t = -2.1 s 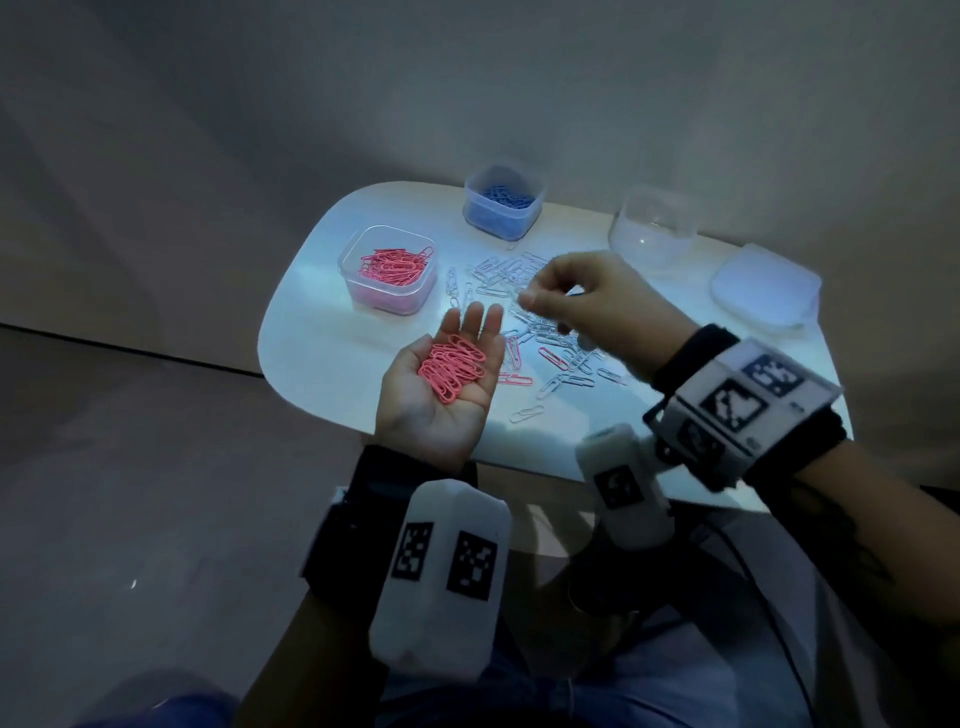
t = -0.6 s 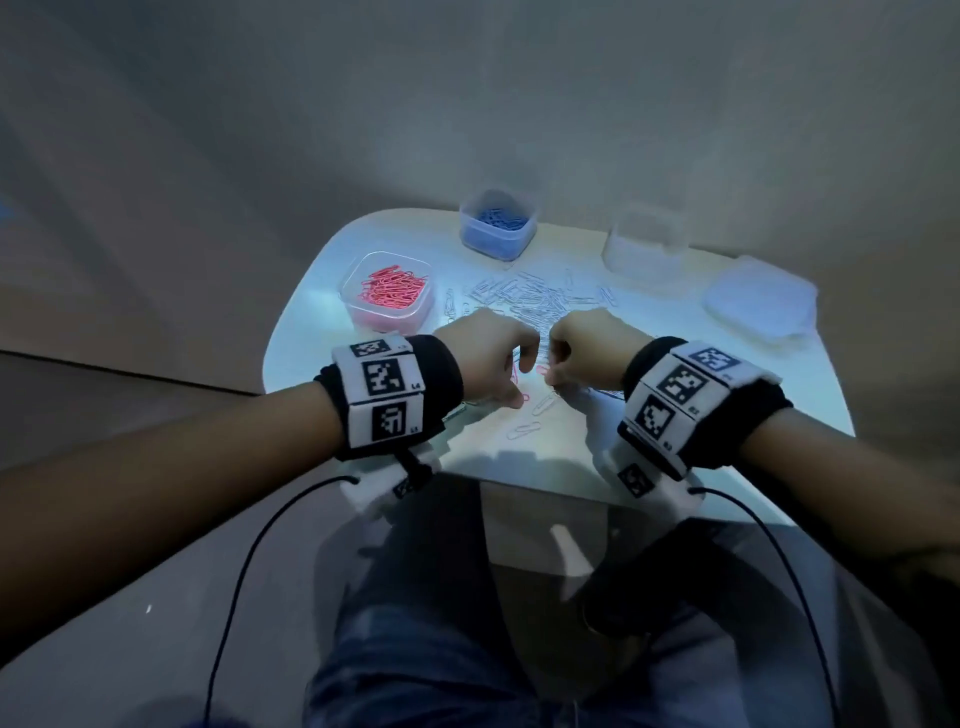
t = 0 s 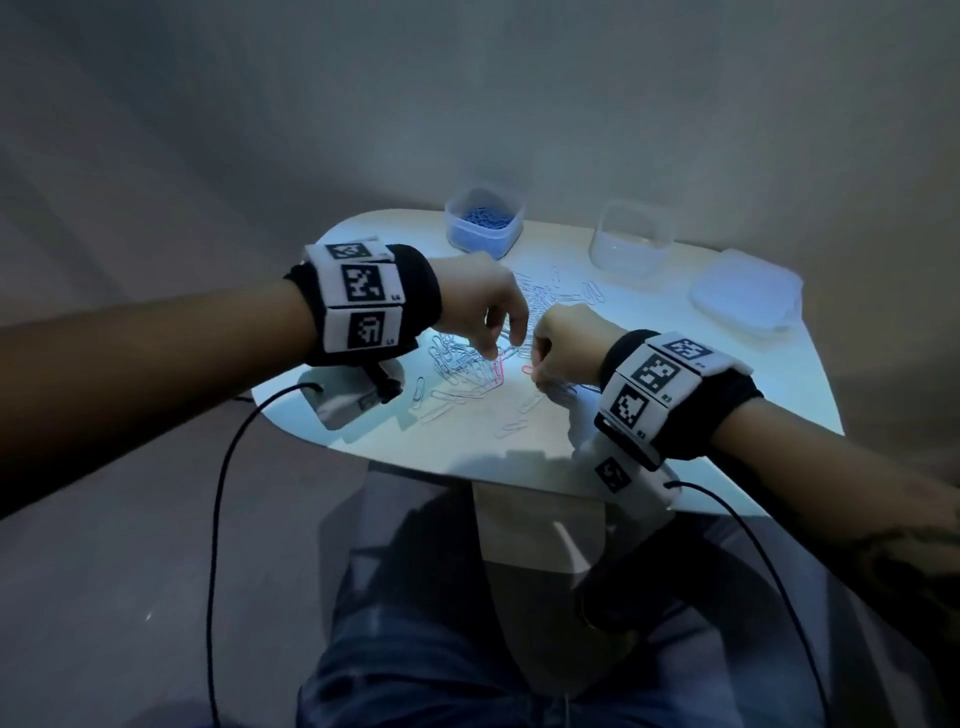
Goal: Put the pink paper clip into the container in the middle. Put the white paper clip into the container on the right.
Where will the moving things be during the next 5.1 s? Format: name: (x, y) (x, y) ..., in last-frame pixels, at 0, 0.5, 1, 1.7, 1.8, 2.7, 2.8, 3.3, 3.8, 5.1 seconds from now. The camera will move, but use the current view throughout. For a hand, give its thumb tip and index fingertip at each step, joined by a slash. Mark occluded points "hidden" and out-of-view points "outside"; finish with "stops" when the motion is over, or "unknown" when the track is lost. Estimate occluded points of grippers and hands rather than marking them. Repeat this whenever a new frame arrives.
clear tub of pink paper clips: hidden hidden hidden hidden hidden (374, 280) (381, 286) (379, 295) (388, 218) (415, 209)
clear tub of blue paper clips: (485, 221) (485, 221) (485, 221) (485, 221) (485, 221) (485, 221) (485, 221) (485, 221) (471, 220) (504, 214)
clear tub for white paper clips: (631, 240) (631, 240) (631, 240) (631, 240) (631, 240) (631, 240) (631, 240) (631, 240) hidden (569, 225)
pink paper clip: (528, 369) (595, 311) (603, 330) (532, 325) (521, 325) (382, 260) (382, 246) hidden hidden hidden
pink paper clip: (498, 371) (498, 372) (520, 354) (526, 322) (504, 328) (344, 254) (343, 240) hidden hidden hidden
left hand: (499, 355)/(515, 342) (494, 370)/(500, 359) (508, 366)/(502, 345) (522, 347)/(511, 305) (514, 354)/(500, 304) (391, 315)/(368, 259) (384, 326)/(368, 270) (401, 302)/(357, 241) (411, 221)/(348, 182) (509, 217)/(499, 211)
right hand: (547, 382)/(540, 373) (588, 314)/(611, 323) (593, 335)/(599, 325) (526, 334)/(522, 337) (511, 328)/(512, 343) (388, 252)/(390, 267) (394, 240)/(391, 255) (373, 233)/(393, 255) (500, 220)/(494, 219) (591, 232)/(588, 233)

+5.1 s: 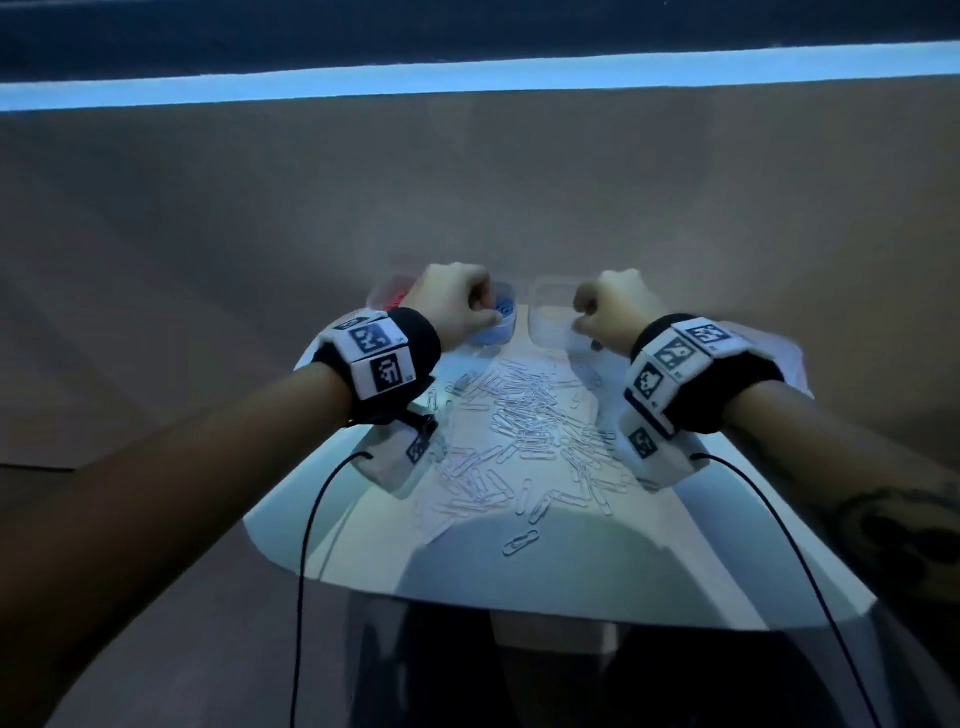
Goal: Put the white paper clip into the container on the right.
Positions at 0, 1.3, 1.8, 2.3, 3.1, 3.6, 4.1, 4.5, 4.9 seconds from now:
pile of white paper clips: (525, 428) (550, 436) (504, 446) (549, 446) (529, 450) (532, 448) (521, 452) (540, 450) (518, 449)
left hand: (499, 314)/(488, 310) (542, 437)/(501, 381) (478, 477)/(436, 415) (518, 484)/(490, 424) (445, 494)/(467, 495) (500, 513)/(485, 443) (518, 476)/(510, 416) (523, 370)/(523, 386) (455, 419)/(480, 411)
right hand: (582, 320)/(579, 319) (572, 386)/(606, 347) (504, 403)/(532, 378) (679, 405)/(687, 409) (549, 464)/(577, 472) (556, 507)/(581, 423) (510, 513)/(502, 395) (523, 501)/(531, 386) (507, 460)/(510, 364)

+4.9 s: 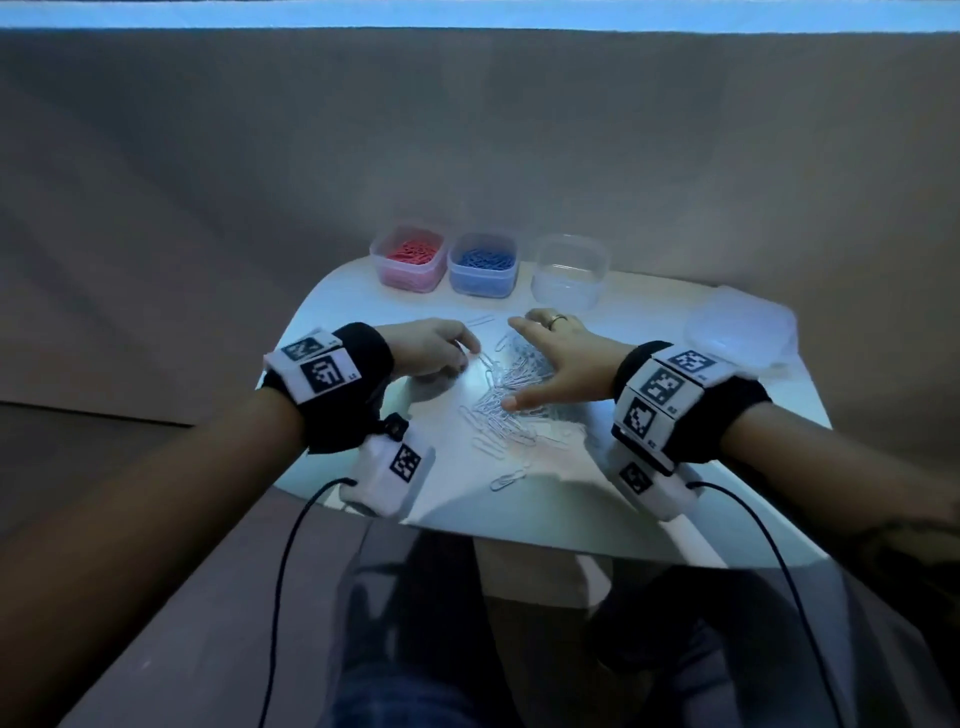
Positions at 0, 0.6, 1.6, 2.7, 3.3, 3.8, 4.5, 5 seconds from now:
clear tub for white paper clips: (570, 272) (570, 272) (570, 272) (580, 277) (591, 258) (539, 314) (532, 267) (583, 262)
pile of white paper clips: (511, 393) (503, 415) (506, 398) (569, 405) stops
bunch of white paper clips: hidden hidden (499, 377) (621, 296) (668, 234) (558, 294) (536, 282) (582, 266)
left hand: (453, 364)/(478, 360) (409, 342)/(427, 325) (472, 270)/(502, 275) (565, 302)/(564, 274) (559, 272)/(566, 272) (501, 337)/(517, 331) (508, 287)/(508, 280) (562, 289)/(577, 243)
right hand: (501, 403)/(510, 315) (451, 398)/(483, 362) (511, 385)/(514, 359) (605, 298)/(603, 290) (647, 234)/(650, 225) (553, 314)/(562, 309) (607, 186)/(618, 205) (606, 276)/(613, 286)

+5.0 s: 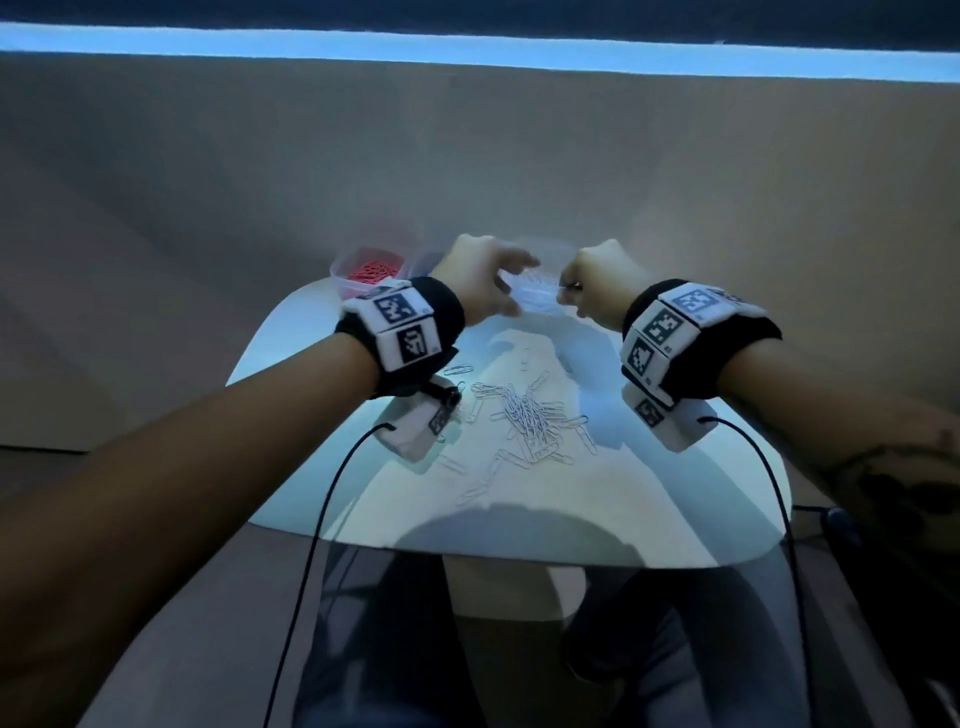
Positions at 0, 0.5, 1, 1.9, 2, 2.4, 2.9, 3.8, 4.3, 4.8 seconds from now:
clear tub for white paper clips: (537, 281) (531, 301) stops
pile of white paper clips: (525, 419) (518, 420) (502, 424) (515, 428) (515, 428) (501, 425) (503, 428) (502, 419) (494, 422) (513, 430)
bunch of white paper clips: (537, 285) (529, 305) stops
left hand: (518, 307)/(531, 263) (469, 422)/(427, 367) (497, 438)/(455, 363) (483, 414)/(450, 379) (446, 459)/(417, 384) (452, 473)/(456, 384) (467, 474)/(457, 393) (483, 472)/(459, 398) (470, 424)/(467, 393) (501, 419)/(500, 405)
right hand: (559, 294)/(567, 303) (555, 369)/(589, 355) (499, 385)/(534, 350) (527, 381)/(551, 353) (587, 374)/(614, 371) (517, 386)/(540, 394) (517, 393)/(542, 403) (491, 474)/(545, 384) (487, 445)/(503, 384) (515, 416)/(518, 392)

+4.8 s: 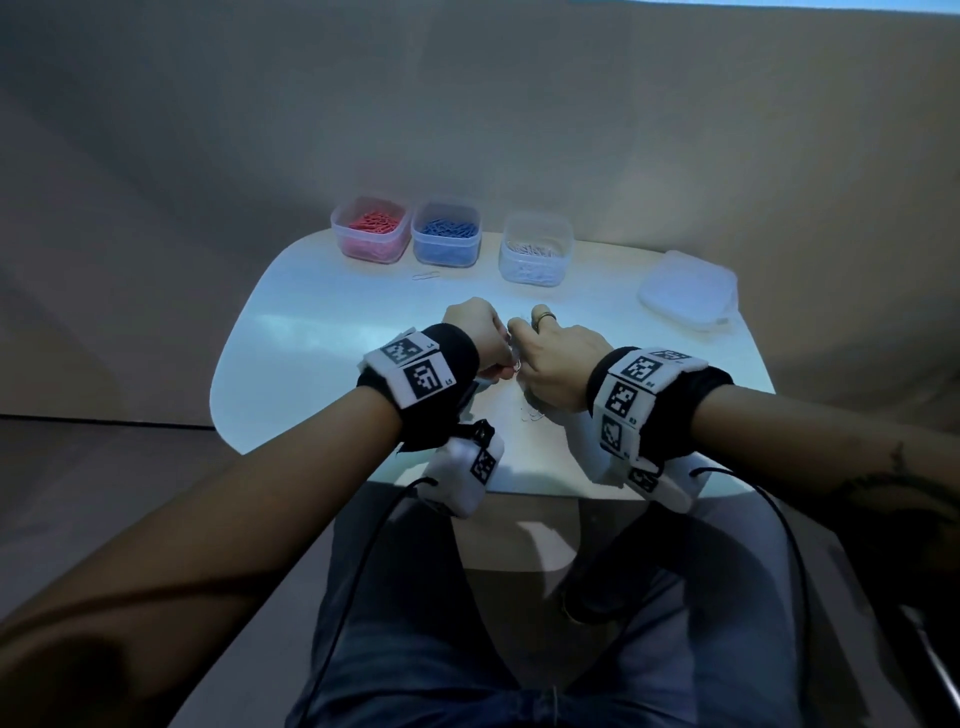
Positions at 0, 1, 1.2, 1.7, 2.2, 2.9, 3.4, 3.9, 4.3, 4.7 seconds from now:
clear tub for white paper clips: (535, 249) (535, 249) (535, 249) (544, 248) (555, 257) (453, 285) (442, 286) stops
pile of white paper clips: (519, 375) (532, 376) (539, 370) (539, 370) (539, 370) (539, 370) (540, 376) (540, 373) (545, 363) (551, 361)
bunch of white paper clips: hidden hidden (554, 331) (610, 287) (555, 261) hidden hidden hidden hidden hidden
left hand: (507, 365)/(507, 350) (474, 302)/(476, 307) (467, 290)/(481, 300) (520, 261)/(530, 251) (531, 248)/(535, 245) (416, 282)/(422, 297) (464, 301)/(446, 290) (528, 420)/(482, 358) (539, 396)/(527, 372) (535, 361)/(539, 367)
right hand: (521, 362)/(523, 339) (568, 372)/(539, 336) (571, 334)/(544, 326) (602, 288)/(594, 267) (543, 240)/(551, 243) (549, 300)/(560, 299) (545, 433)/(512, 327) (554, 433)/(577, 344) (517, 418)/(552, 358) (532, 390)/(549, 359)

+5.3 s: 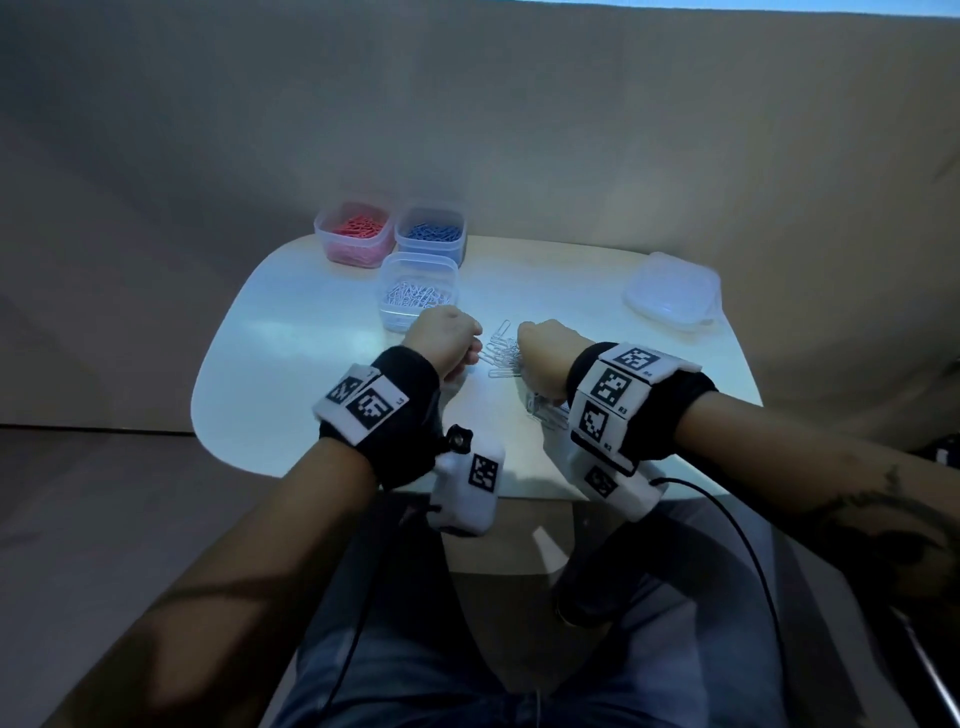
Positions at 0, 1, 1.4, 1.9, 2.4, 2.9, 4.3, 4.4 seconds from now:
pile of white paper clips: (513, 365) (520, 389) (520, 389) (514, 380) (512, 379) (517, 383) (503, 380) (499, 380)
bunch of white paper clips: hidden (457, 342) (421, 369) (440, 371) (450, 374) (462, 375) (428, 367) (422, 366)
left hand: (468, 329)/(479, 329) (457, 320)/(474, 316) (414, 348)/(434, 314) (434, 345)/(450, 311) (442, 348)/(460, 312) (454, 347)/(476, 310) (388, 328)/(444, 306) (384, 327)/(440, 303)
right hand: (538, 361)/(538, 364) (450, 340)/(459, 328) (483, 367)/(475, 312) (525, 438)/(506, 351) (532, 391)/(530, 364) (536, 371)/(530, 362) (499, 407)/(478, 355) (491, 399)/(497, 356)

